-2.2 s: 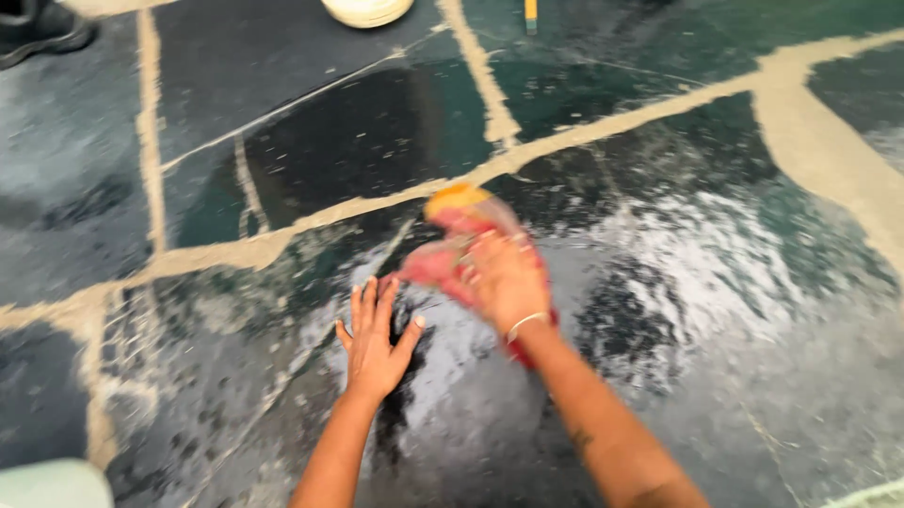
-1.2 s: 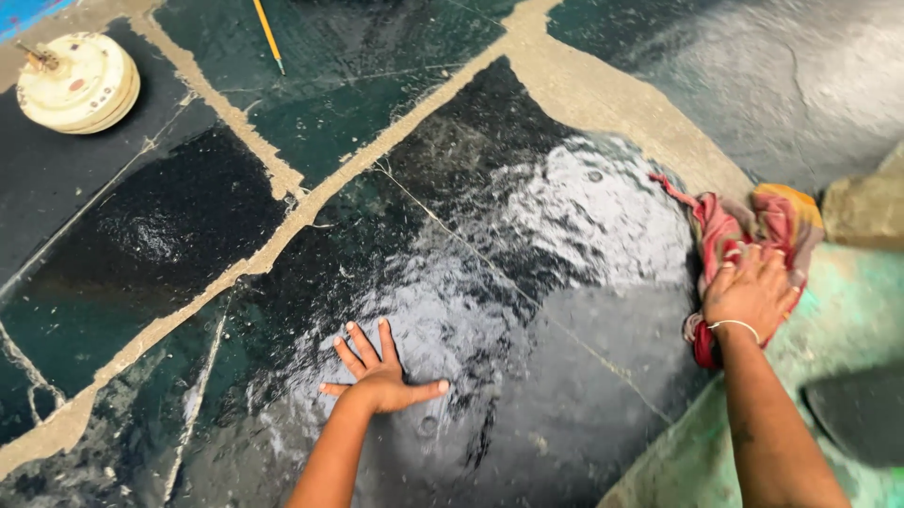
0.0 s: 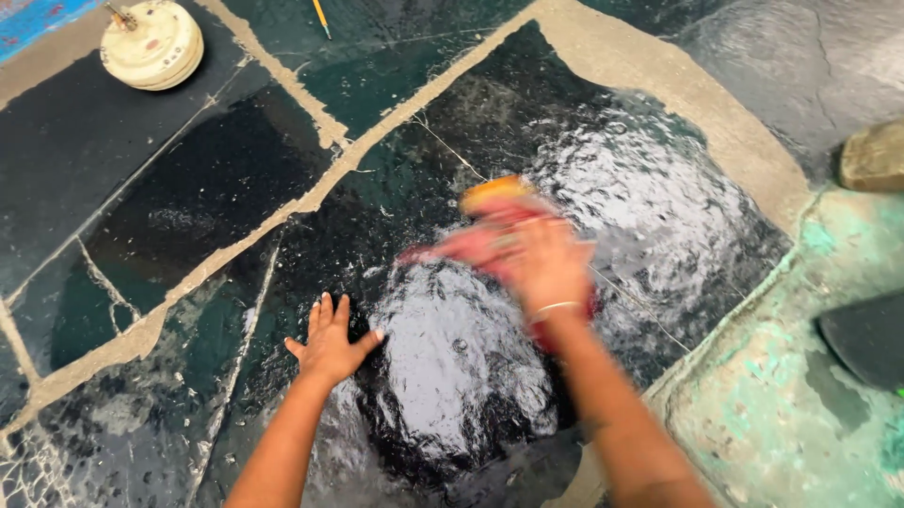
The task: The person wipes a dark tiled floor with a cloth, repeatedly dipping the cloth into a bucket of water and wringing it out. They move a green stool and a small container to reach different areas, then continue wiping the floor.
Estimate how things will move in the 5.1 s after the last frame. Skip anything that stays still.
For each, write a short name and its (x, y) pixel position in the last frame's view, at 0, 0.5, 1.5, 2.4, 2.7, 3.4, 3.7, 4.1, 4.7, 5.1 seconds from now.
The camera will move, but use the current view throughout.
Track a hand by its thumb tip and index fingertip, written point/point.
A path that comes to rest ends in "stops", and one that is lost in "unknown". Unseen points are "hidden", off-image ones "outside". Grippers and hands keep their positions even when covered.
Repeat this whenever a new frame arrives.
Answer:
red and yellow cloth: (506, 243) (724, 240) (578, 169) (234, 195) (180, 330) (531, 221) (660, 294) (479, 457) outside (388, 461)
left hand: (380, 335)/(342, 298) (382, 375)/(345, 303) (380, 378)/(344, 302) (391, 372)/(357, 302) (390, 367)/(352, 296) (390, 405)/(370, 372) (337, 498)/(300, 452) outside outside outside
right hand: (513, 275)/(528, 235) (685, 247)/(722, 224) (572, 180)/(588, 149) (220, 248)/(212, 223) (198, 365)/(163, 353) (525, 243)/(532, 212) (634, 316)/(660, 286) outside/(448, 474) outside (390, 463)/(392, 409)

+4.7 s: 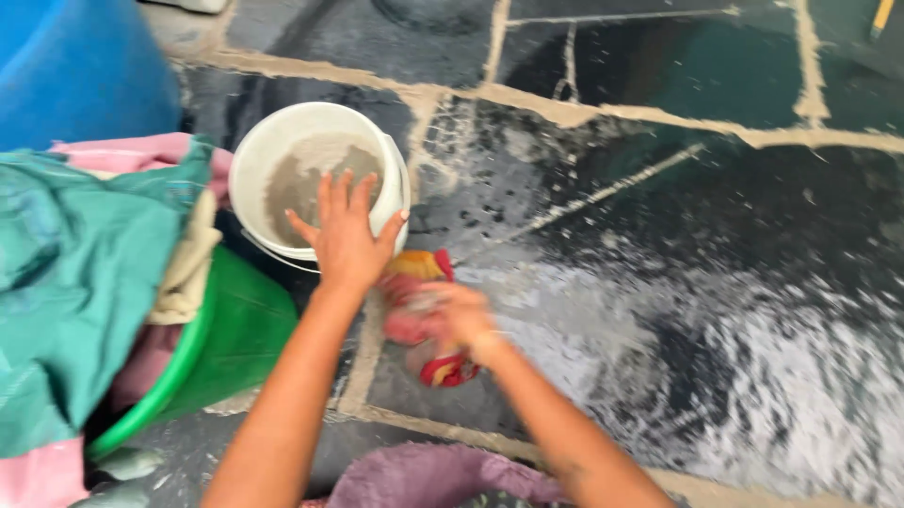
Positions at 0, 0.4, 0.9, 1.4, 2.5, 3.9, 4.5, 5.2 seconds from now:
red and yellow cloth: (427, 313) (689, 337) (452, 295) (435, 271) (510, 82) (480, 248) (451, 120) (443, 186)
left hand: (404, 214)/(371, 175) (396, 201)/(360, 186) (406, 206)/(365, 193) (387, 204)/(365, 222) stops
right hand: (441, 315)/(424, 298) (706, 338)/(732, 312) (431, 354)/(429, 305) (440, 273)/(420, 255) (494, 104)/(504, 57) (495, 210)/(487, 215) (446, 150)/(438, 120) (448, 250)/(429, 223)

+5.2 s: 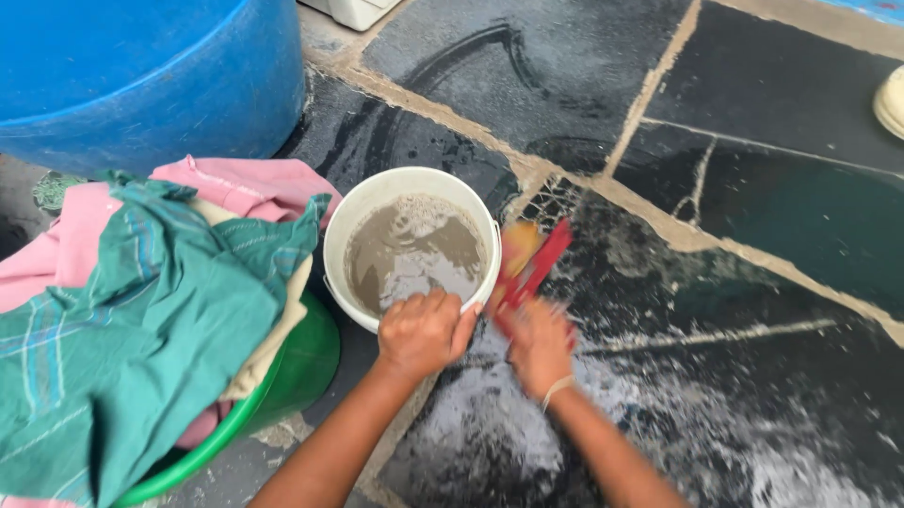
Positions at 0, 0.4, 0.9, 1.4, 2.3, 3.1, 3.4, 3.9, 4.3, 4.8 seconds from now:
red and yellow cloth: (528, 275) (438, 417) (721, 268) (798, 410) (514, 395) (527, 391) (519, 394) (514, 390) stops
white plastic bucket: (412, 250) (406, 244) (398, 251) (405, 243) (453, 236) stops
green bucket full of clothes: (162, 332) (162, 332) (162, 332) (162, 332) (238, 274) (268, 302) (153, 303) (210, 305) (43, 327) (1, 384)
left hand: (476, 305)/(449, 319) (471, 305)/(448, 313) (469, 302)/(443, 317) (473, 303)/(450, 313) (360, 374)/(367, 345) (355, 350)/(361, 328) (320, 333)/(321, 310) (313, 357)/(329, 332) (217, 419)/(235, 375) (215, 466)/(212, 442)
right hand: (512, 343)/(502, 310) (463, 461)/(441, 424) (720, 301)/(740, 275) (735, 432)/(778, 413) (507, 456)/(512, 399) (520, 449)/(514, 387) (514, 452)/(508, 383) (511, 453)/(508, 385) (508, 448)/(505, 382) (505, 445)/(500, 383)

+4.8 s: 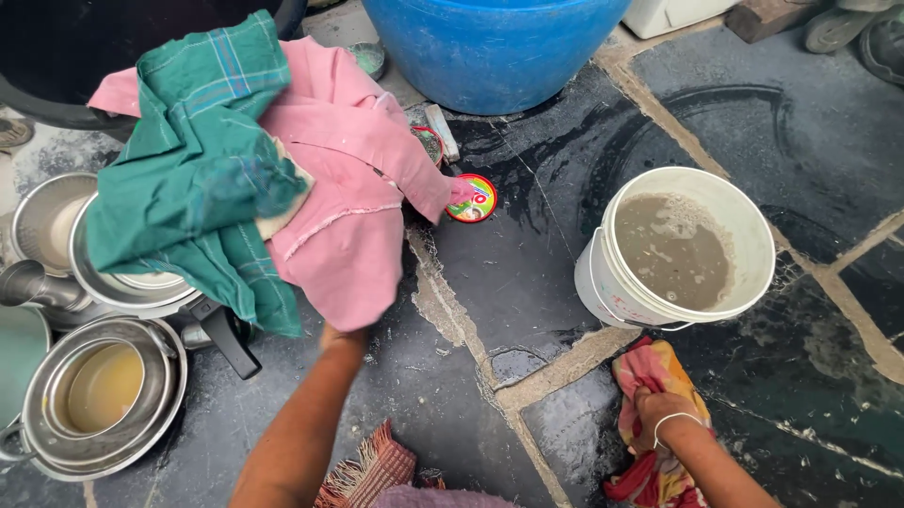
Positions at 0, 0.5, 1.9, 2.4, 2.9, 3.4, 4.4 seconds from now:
red and yellow cloth: (657, 412) (508, 353) (526, 253) (524, 251) (523, 250) (537, 282) (532, 285)
red-rimmed dish soap tub: (425, 145) (425, 145) (419, 142) (452, 145) (452, 137) (487, 207) (48, 330)
left hand: (365, 331)/(367, 311) (468, 287)/(484, 251) (405, 138)/(382, 149) (434, 141)/(436, 159) (445, 138)/(441, 149) (473, 212)/(483, 215) (63, 329)/(29, 338)
right hand: (634, 451)/(644, 398) (487, 387)/(488, 350) (512, 271)/(524, 242) (511, 272)/(523, 242) (512, 272)/(524, 242) (511, 279)/(528, 247) (523, 325)/(528, 284)

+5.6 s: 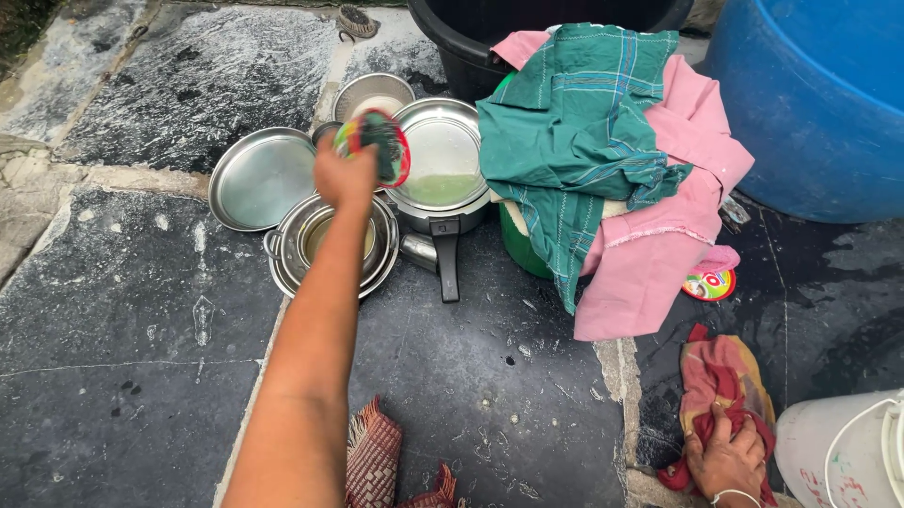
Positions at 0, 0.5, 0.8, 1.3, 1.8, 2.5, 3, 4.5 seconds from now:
red and yellow cloth: (723, 406) (718, 406) (716, 423) (703, 436) (704, 433) (702, 437) (703, 438) (646, 473)
red-rimmed dish soap tub: (374, 150) (474, 311) (551, 369) (577, 351) stops
round yellow-labelled tub lid: (709, 282) (709, 282) (709, 282) (709, 282) (695, 297) (588, 343) (572, 345) (555, 332)
left hand: (373, 149)/(343, 134) (460, 302)/(461, 284) (546, 358)/(541, 344) (638, 378)/(651, 340) (674, 320)/(673, 311) (558, 350)/(564, 341) (535, 371)/(561, 359) (594, 384)/(609, 338)
right hand: (683, 430)/(718, 397) (684, 434)/(716, 401) (675, 445)/(707, 414) (666, 425)/(704, 427) (685, 423)/(707, 433) (689, 425)/(711, 433) (687, 426)/(711, 434) (604, 483)/(621, 436)

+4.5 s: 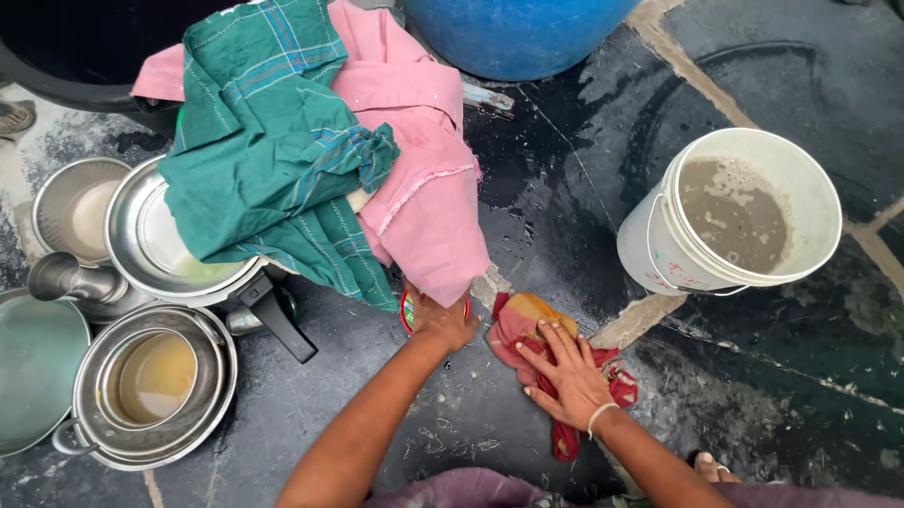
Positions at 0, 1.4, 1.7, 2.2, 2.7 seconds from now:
red and yellow cloth: (554, 360) (465, 119) (432, 131) (513, 222) (561, 365)
round yellow-labelled tub lid: (415, 309) hidden hidden (446, 309) (446, 309)
white scrub brush: (487, 99) (427, 56) (386, 56) (386, 56) hidden
left hand: (478, 321)/(467, 275) (533, 261)/(486, 234) (535, 264)/(486, 237) (488, 219)/(457, 212) (502, 253)/(484, 240)
right hand: (531, 391)/(521, 347) (438, 126)/(442, 106) (412, 147)/(399, 136) (503, 239)/(480, 238) (559, 377)/(538, 377)

